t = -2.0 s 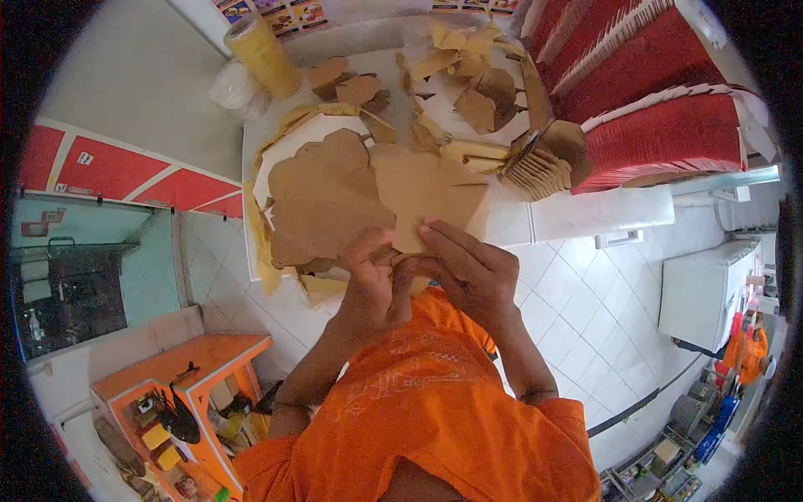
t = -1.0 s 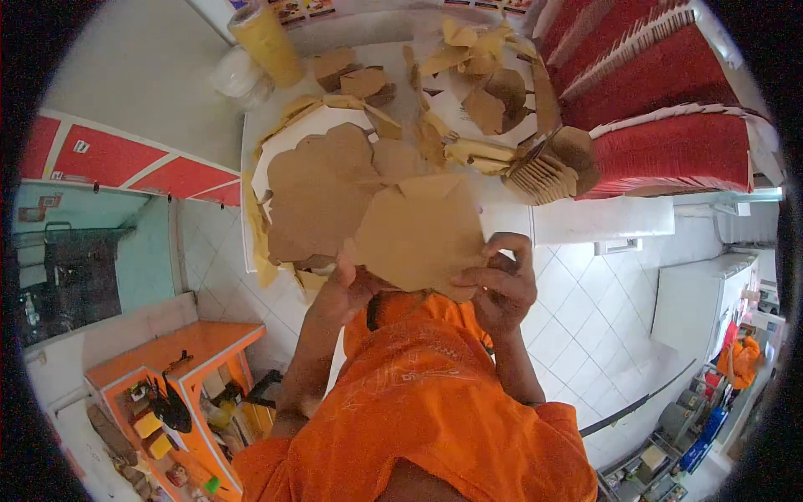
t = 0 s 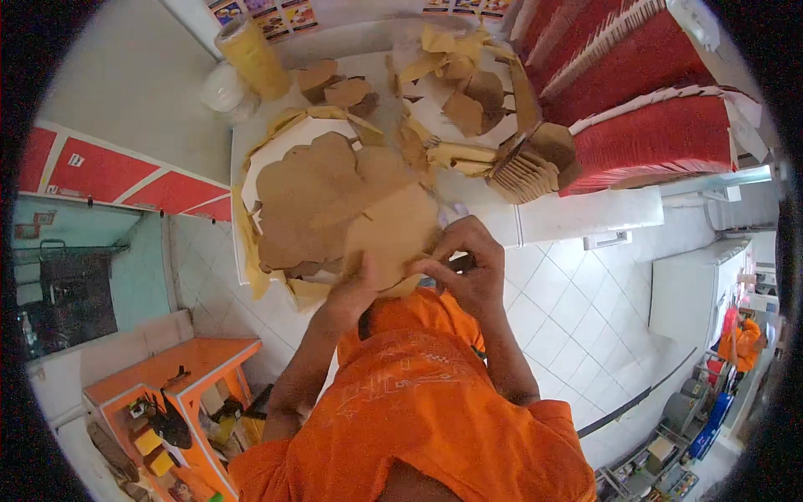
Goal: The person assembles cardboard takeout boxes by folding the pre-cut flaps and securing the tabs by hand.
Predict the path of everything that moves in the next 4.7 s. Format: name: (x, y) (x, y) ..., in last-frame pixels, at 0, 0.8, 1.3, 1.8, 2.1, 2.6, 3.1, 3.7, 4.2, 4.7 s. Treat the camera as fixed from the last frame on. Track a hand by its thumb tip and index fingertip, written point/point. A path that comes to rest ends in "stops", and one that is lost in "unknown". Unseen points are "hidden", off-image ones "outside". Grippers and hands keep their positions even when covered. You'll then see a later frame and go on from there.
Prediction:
brown cardboard takeout box: (391, 228) (374, 240) (468, 210) (435, 223) (430, 249) (414, 206) (409, 251) (378, 258) (337, 267) (308, 290)
left hand: (370, 262)/(388, 243) (397, 271)/(393, 250) (374, 257)/(374, 234) (359, 226)/(389, 203) (368, 219)/(387, 207) (397, 219)/(386, 225) (399, 267)/(405, 241) (383, 256)/(391, 237) (331, 258)/(319, 227) (305, 306)/(301, 274)
right hand: (416, 264)/(437, 253) (415, 260)/(435, 246) (473, 223)/(473, 215) (422, 267)/(394, 223) (428, 282)/(408, 248) (409, 243)/(409, 205) (453, 235)/(447, 214) (421, 234)/(416, 222) (333, 232)/(317, 222) (295, 278)/(294, 258)

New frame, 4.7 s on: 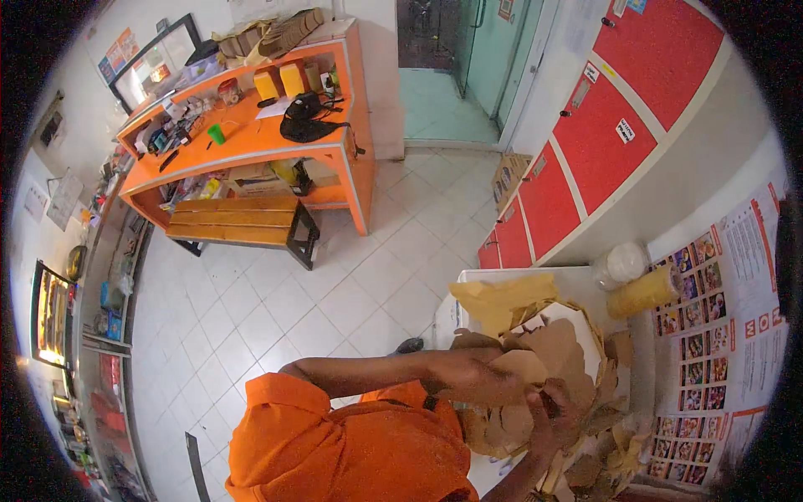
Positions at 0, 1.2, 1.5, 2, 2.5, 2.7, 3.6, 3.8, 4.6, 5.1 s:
brown cardboard takeout box: (512, 402) (524, 379) (524, 386) (513, 405) (531, 415) (525, 416) (539, 421) (533, 418) (546, 442) (638, 384)
brown cardboard takeout box blank: (555, 351) (555, 351) (555, 351) (555, 351) (555, 351) (555, 351) (555, 351) (555, 351) (555, 351) (544, 368)
left hand: (502, 400)/(517, 387) (461, 402)/(463, 391) (483, 400)/(490, 384) (461, 421)/(472, 413) (492, 414)/(501, 388) (502, 414)/(504, 390) (512, 415)/(523, 405) (501, 427)/(513, 409) (507, 450)/(535, 431) (494, 390)/(516, 390)
right hand: (530, 399)/(540, 394) (491, 402)/(525, 392) (473, 403)/(507, 385) (463, 431)/(475, 421) (490, 445)/(493, 438) (498, 442)/(500, 439) (524, 435)/(549, 439) (516, 438)/(541, 438) (506, 453)/(547, 446) (540, 449)/(535, 437)

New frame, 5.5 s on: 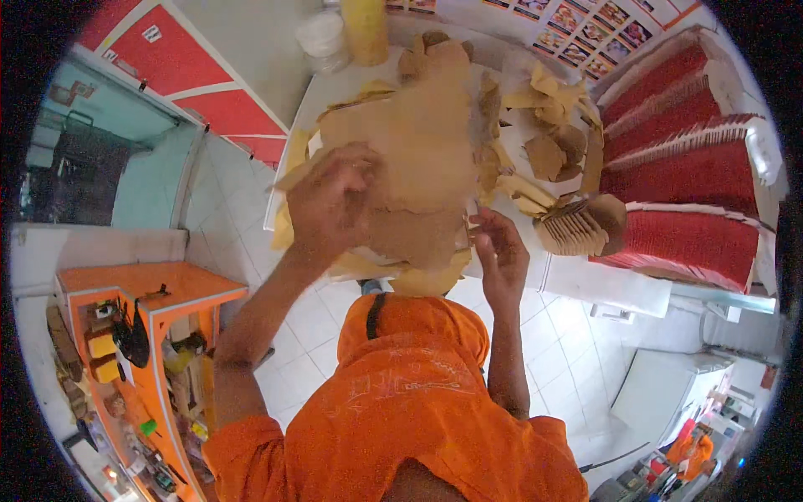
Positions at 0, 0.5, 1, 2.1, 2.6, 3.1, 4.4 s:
brown cardboard takeout box blank: (408, 144) (445, 250) (427, 257) (426, 221) (445, 197) (440, 249) (432, 203)
left hand: (391, 197)/(389, 181) (372, 275)/(375, 190) (335, 239)/(368, 215) (366, 214)/(399, 197) (415, 195)/(403, 206) (427, 255)/(431, 218) (420, 232)/(410, 214)
right hand: (479, 236)/(483, 211) (497, 218)/(516, 182) (424, 270)/(422, 231) (392, 262)/(410, 203) (474, 212)/(492, 171) (489, 220)/(495, 202) (461, 245)/(473, 253)

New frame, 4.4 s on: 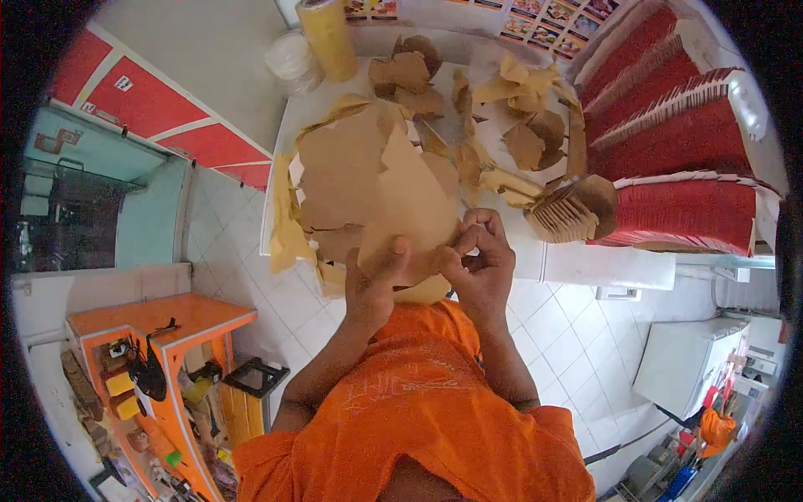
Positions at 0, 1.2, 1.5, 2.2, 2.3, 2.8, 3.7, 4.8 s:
brown cardboard takeout box blank: (408, 213) (403, 186) (434, 257) (391, 226) (413, 222) (398, 252) (402, 277) (443, 246)
left hand: (397, 244)/(390, 227) (376, 261)/(379, 219) (390, 248)/(381, 212) (359, 215)/(361, 215) (364, 217)/(360, 223) (383, 246)/(368, 237) (405, 263)/(412, 239) (400, 296)/(404, 280)
right hand: (440, 251)/(453, 257) (475, 234)/(470, 224) (458, 262)/(450, 244) (434, 293)/(418, 254) (453, 256)/(449, 220) (443, 230)/(445, 213) (439, 255)/(436, 245) (446, 272)/(471, 231)

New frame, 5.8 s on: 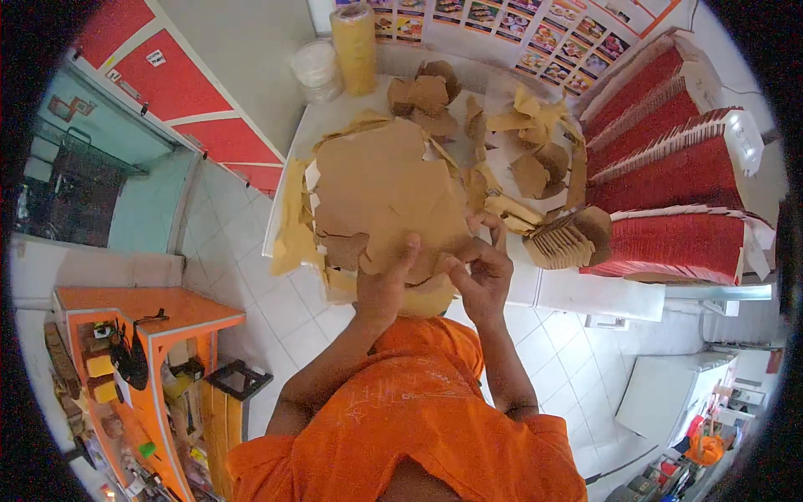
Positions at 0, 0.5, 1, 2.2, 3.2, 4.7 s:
brown cardboard takeout box blank: (414, 232) (417, 236) (401, 240) (422, 307) (422, 267) (389, 301)
left hand: (419, 244)/(404, 230) (400, 242)/(407, 228) (421, 271)/(413, 238) (379, 280)/(403, 281) (392, 248)/(385, 247) (385, 284)/(389, 256)
right hand: (441, 263)/(455, 265) (432, 267)/(464, 247) (436, 249)/(470, 227) (404, 324)/(401, 287) (450, 295)/(456, 261) (399, 266)/(387, 269)

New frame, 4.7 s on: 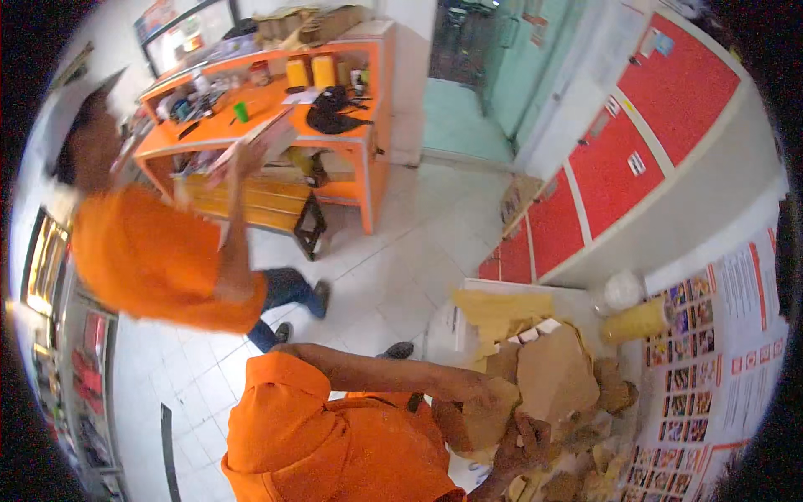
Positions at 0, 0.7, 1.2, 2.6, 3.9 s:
brown cardboard takeout box blank: (477, 417) (425, 469) (408, 472) (452, 473) (570, 469)
left hand: (494, 413)/(508, 408) (432, 479)/(458, 468) (408, 493)/(434, 477) (471, 482)/(475, 471) (511, 427)/(519, 416)
right hand: (518, 424)/(519, 418) (460, 492)/(464, 487) (430, 492)/(442, 485) (452, 486)/(496, 465) (521, 499)/(544, 493)

